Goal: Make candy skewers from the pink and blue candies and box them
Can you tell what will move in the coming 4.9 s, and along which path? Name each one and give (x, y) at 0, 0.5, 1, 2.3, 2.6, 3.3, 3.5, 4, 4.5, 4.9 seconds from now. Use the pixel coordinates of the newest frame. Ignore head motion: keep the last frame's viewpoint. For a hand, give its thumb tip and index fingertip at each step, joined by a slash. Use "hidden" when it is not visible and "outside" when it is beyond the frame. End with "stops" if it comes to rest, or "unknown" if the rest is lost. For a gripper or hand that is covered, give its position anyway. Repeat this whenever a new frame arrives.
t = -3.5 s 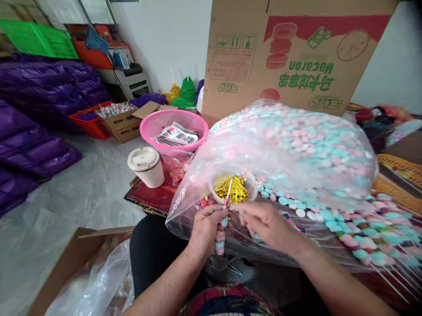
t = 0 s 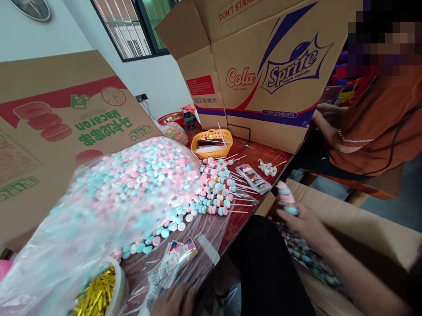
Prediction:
pink and blue candy skewer: hidden hidden hidden (209, 175) (205, 193) (191, 256) (194, 265) (185, 292) (180, 301) outside
clear printed candy wrapper: hidden hidden hidden (156, 282) (144, 301) (143, 310) (146, 313) outside outside outside
right hand: (275, 215)/(276, 214) (264, 171)/(264, 172) (215, 220)/(224, 226) (205, 186)/(211, 194) unknown

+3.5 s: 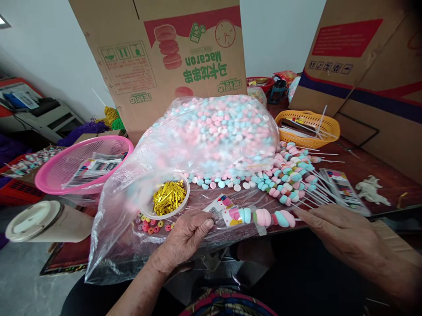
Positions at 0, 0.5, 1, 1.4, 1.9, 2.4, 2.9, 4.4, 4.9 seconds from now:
pink and blue candy skewer: (262, 217) (241, 229) (233, 231) (225, 237) (220, 244) (215, 250) (185, 275) (140, 275) (178, 270)
clear printed candy wrapper: (219, 220) (217, 230) (219, 233) (225, 237) (221, 243) (216, 249) (185, 275) (140, 275) (178, 270)
left hand: (212, 223)/(217, 230) (241, 247)/(230, 227) (225, 253)/(223, 220) (238, 262)/(231, 248) (248, 260)/(243, 238) (229, 251)/(227, 260) (200, 253)/(200, 261) (143, 251)/(152, 254) (181, 247)/(190, 253)
right hand: (312, 219)/(289, 211) (281, 229)/(264, 230) unknown

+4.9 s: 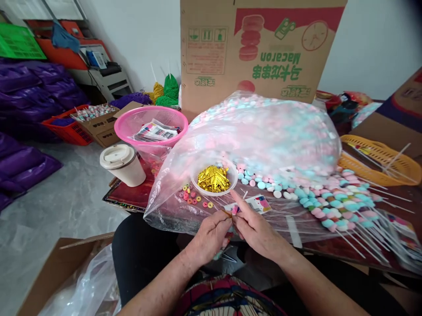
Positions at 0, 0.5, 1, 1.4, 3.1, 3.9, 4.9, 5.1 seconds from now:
pink and blue candy skewer: (225, 237) (239, 253) (246, 233) (264, 227) hidden hidden hidden hidden
pink, yellow and blue candy skewer: hidden hidden hidden hidden hidden hidden (349, 221) (329, 231)
clear printed candy wrapper: (225, 237) (239, 253) (246, 233) (264, 227) hidden hidden hidden hidden
clear printed candy wrapper: hidden hidden hidden hidden (267, 207) (280, 206) (283, 208) (278, 213)
gold twist tie: (229, 215) (253, 236) (255, 219) (282, 211) hidden hidden hidden hidden
left hand: (235, 219)/(238, 228) (256, 238)/(254, 233) (255, 219)/(242, 207) (218, 176)/(265, 201) (267, 197)/(270, 198) (285, 220)/(283, 216) (275, 210)/(286, 211) (274, 212)/(283, 214)
right hand: (234, 217)/(227, 192) (253, 242)/(248, 248) (264, 223)/(258, 229) (280, 221)/(276, 235) (369, 242)/(373, 230) (297, 214)/(296, 222) (418, 257)/(392, 243) (393, 256)/(367, 249)

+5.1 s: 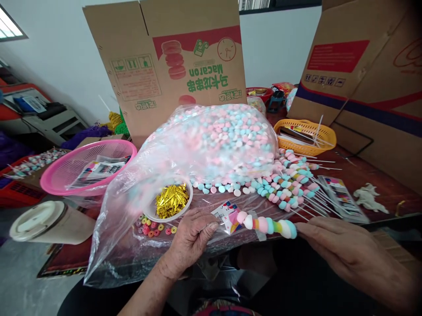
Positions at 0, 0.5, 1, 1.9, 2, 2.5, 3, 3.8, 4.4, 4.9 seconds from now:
pink, yellow and blue candy skewer: (266, 226) (267, 228) (257, 238) (218, 255) (215, 257) (213, 254) (210, 252) (195, 264) (173, 297) (170, 281)
clear printed candy wrapper: (218, 226) (223, 226) (225, 237) (214, 256) (213, 257) (213, 254) (212, 250) (195, 264) (173, 297) (170, 281)
left hand: (215, 226)/(222, 226) (216, 225)/(222, 225) (241, 250)/(237, 227) (230, 279)/(224, 265) (234, 279)/(226, 264) (235, 269)/(234, 238) (227, 272)/(224, 262) (203, 245)/(208, 255) (187, 266)/(194, 276) (181, 282)/(174, 293)

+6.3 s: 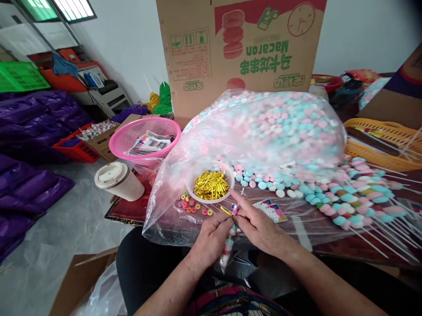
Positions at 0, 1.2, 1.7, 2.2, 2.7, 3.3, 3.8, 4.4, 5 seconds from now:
pink, yellow and blue candy skewer: (229, 243) (280, 203) (317, 230) hidden hidden hidden hidden hidden hidden
clear printed candy wrapper: (229, 243) (280, 203) (317, 230) hidden hidden hidden hidden hidden hidden
clear printed candy wrapper: hidden hidden hidden hidden hidden hidden hidden (291, 220) (304, 243)
stack of printed wrappers: (265, 212) (265, 212) (265, 212) (259, 218) (264, 223) (272, 212) (280, 209) (297, 211) (297, 211)
gold twist tie: (227, 212) (273, 228) hidden hidden hidden hidden hidden hidden hidden
left hand: (234, 217)/(236, 229) (261, 227)/(267, 234) (312, 255)/(298, 256) (261, 198)/(262, 198) (266, 213)/(266, 203) (268, 216)/(266, 215) (270, 207)/(274, 211) (301, 234)/(295, 214) (318, 236)/(303, 237)
right hand: (235, 216)/(224, 192) (279, 225)/(281, 239) (335, 241)/(325, 225) (414, 268)/(400, 253) (276, 203)/(270, 196) (298, 220)/(288, 202) (290, 213)/(279, 208) (314, 230)/(319, 242) (330, 230)/(338, 251)

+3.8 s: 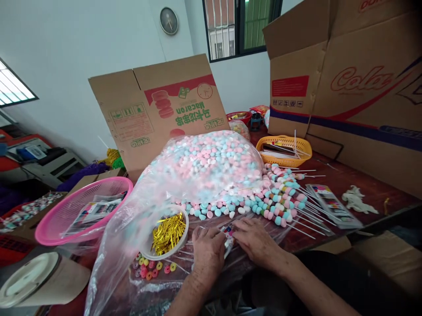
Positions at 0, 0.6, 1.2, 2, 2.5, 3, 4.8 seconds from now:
pink, green and blue candy skewer: hidden hidden hidden (282, 195) (249, 217) (263, 223) (257, 254)
clear printed candy wrapper: hidden (231, 249) (246, 269) (233, 245) (230, 258) (217, 256) (226, 265)
left hand: (223, 241)/(228, 242) (243, 260)/(236, 241) (255, 256)/(248, 262) (229, 253)/(233, 248) (233, 262)/(223, 263) (210, 253)/(211, 269) (221, 262)/(225, 271)
right hand: (239, 240)/(232, 237) (246, 252)/(252, 262) (260, 245)/(272, 263) (280, 228)/(276, 225) (238, 243)/(244, 254) (285, 245)/(276, 239) (287, 244)/(282, 248)

